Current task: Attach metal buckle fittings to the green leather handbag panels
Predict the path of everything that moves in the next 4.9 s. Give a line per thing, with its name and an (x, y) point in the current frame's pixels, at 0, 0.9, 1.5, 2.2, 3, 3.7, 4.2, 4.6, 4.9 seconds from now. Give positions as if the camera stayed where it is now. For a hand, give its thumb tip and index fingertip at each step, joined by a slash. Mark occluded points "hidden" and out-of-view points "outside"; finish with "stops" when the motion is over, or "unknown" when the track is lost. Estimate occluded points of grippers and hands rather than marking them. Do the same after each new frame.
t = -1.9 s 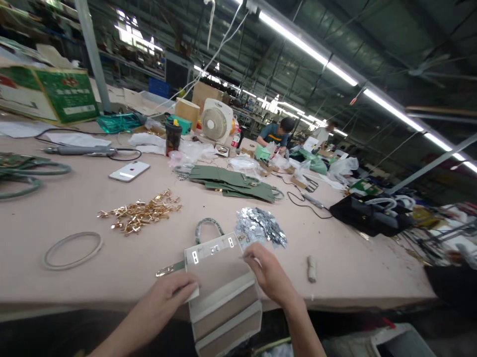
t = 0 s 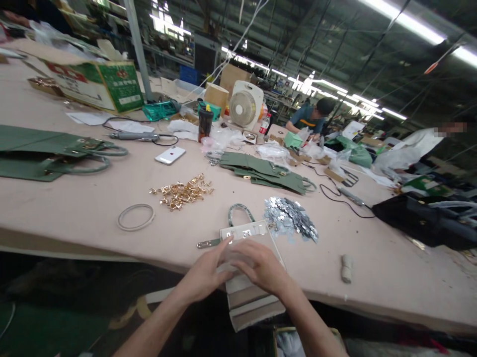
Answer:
green handbag panel with beige lining: (252, 278) (252, 278) (252, 278) (252, 271) (248, 267) (249, 281) (250, 276) stops
long translucent tape strip: (222, 270) (218, 281) (221, 269) (223, 269) (223, 268) (212, 266) (215, 283) (215, 285) (199, 279)
left hand: (229, 273)/(233, 236) (227, 272)/(229, 283) (227, 257)/(223, 270) (226, 259)/(225, 272) (228, 258)/(226, 272) (215, 263)/(219, 240) unknown
right hand: (235, 261)/(228, 253) (231, 272)/(226, 275) (252, 253)/(249, 254) (248, 231)/(245, 234) (247, 225)/(241, 225) (256, 228)/(254, 221) (220, 274)/(214, 274) (224, 277)/(220, 281) (229, 286)/(221, 294)

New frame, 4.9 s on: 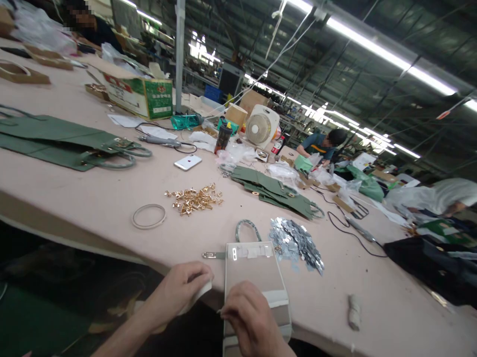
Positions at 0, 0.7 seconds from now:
long translucent tape strip: (203, 291) (216, 291)
left hand: (214, 277)/(211, 289) (220, 282)/(218, 296)
right hand: (233, 303)/(225, 310) (237, 250)/(234, 252)

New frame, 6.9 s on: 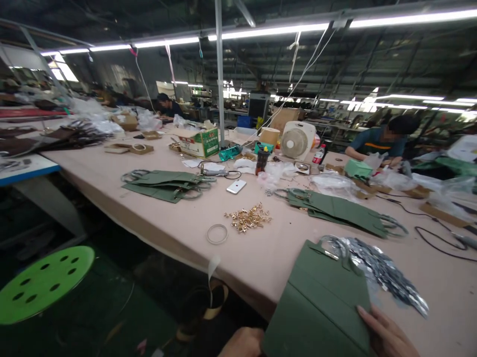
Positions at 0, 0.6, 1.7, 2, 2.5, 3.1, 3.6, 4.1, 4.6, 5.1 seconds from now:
green handbag panel with handle: (322, 307) (314, 289) stops
long translucent tape strip: (213, 270) (209, 273) (214, 258) (213, 261) (214, 260) (214, 256) (216, 257) hidden hidden hidden
left hand: (274, 341)/(274, 337) (213, 244)/(221, 231) (219, 241)/(225, 236) (221, 244)/(229, 242) (227, 245)/(228, 247) (226, 240)/(227, 245) (221, 238)/(226, 222) (264, 226)/(264, 224) (264, 226)/(264, 225) unknown
right hand: (361, 308)/(352, 297) (297, 279)/(296, 266) (229, 241)/(227, 234) (231, 249)/(227, 244) (232, 248)/(228, 247) (222, 257)/(220, 256) (304, 254)/(303, 255) (314, 258)/(312, 258) stops

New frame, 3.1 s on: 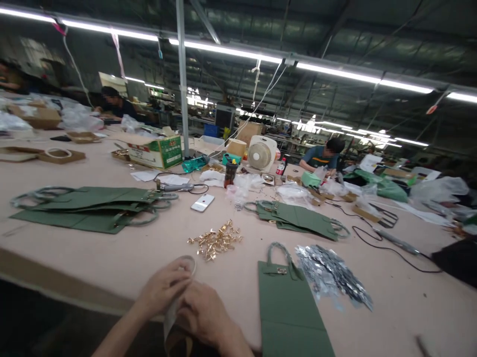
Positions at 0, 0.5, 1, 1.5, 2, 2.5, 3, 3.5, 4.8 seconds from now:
long translucent tape strip: (171, 312) (174, 313) hidden hidden hidden hidden (189, 308) stops
small gold buckle fitting: hidden hidden hidden hidden hidden (284, 267) (295, 276) stops
left hand: (190, 280)/(191, 286) (182, 279)/(190, 255) (236, 251)/(235, 248) (236, 251)/(236, 249) unknown
right hand: (184, 308)/(180, 309) (280, 282)/(279, 281) (289, 283)/(287, 282) (287, 284)/(284, 283) (286, 283)/(283, 282) (305, 281)/(301, 281) (304, 284)/(299, 278) (302, 284)/(299, 283) (298, 285)/(295, 277)

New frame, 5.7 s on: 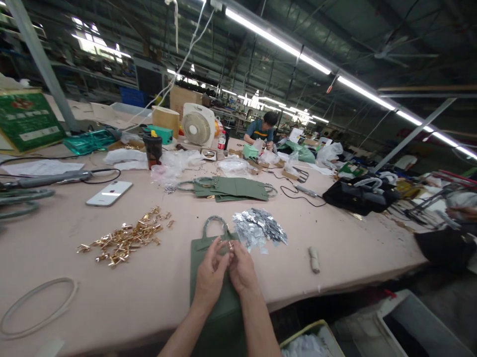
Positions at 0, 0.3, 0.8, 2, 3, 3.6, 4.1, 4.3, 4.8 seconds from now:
green handbag panel with handle: (224, 300) (224, 300) (224, 300) (224, 300) (224, 300) (224, 300) (224, 300) (224, 300) (216, 315)
small gold buckle fitting: (230, 247) (235, 251) (231, 253) (231, 257) (237, 262) (239, 264) (236, 268) (239, 259) (238, 257)
left hand: (230, 256)/(221, 239) (233, 259)/(228, 243) (231, 257)/(230, 250) (230, 260)/(231, 252) (234, 265)/(233, 258) (235, 270)/(237, 262) (233, 272)/(238, 259) (203, 269)/(201, 249) (215, 251)/(208, 248)

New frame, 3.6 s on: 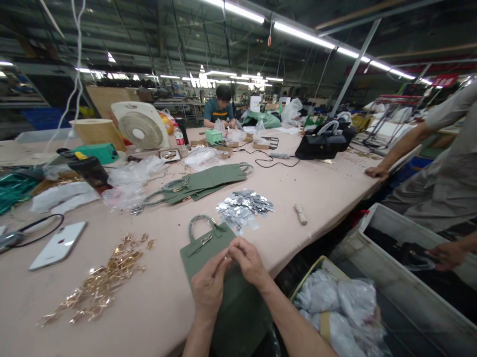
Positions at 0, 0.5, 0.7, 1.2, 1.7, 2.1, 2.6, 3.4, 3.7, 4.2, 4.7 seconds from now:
green handbag panel with handle: (231, 293) (231, 293) (231, 293) (228, 294) (223, 288) (221, 290) (220, 290) (219, 292) (218, 292) (221, 290) (222, 286)
small gold buckle fitting: (227, 255) (225, 260) (227, 250) (226, 247) (213, 245) (211, 239) (209, 240) (206, 245) (204, 247) (201, 248) (203, 244)
left hand: (226, 261)/(227, 252) (223, 265)/(224, 250) (193, 277)/(183, 259) (203, 252)/(195, 252) (179, 260)/(189, 247) (183, 260)/(199, 252) (182, 259)/(197, 250) (182, 260)/(196, 251) stops

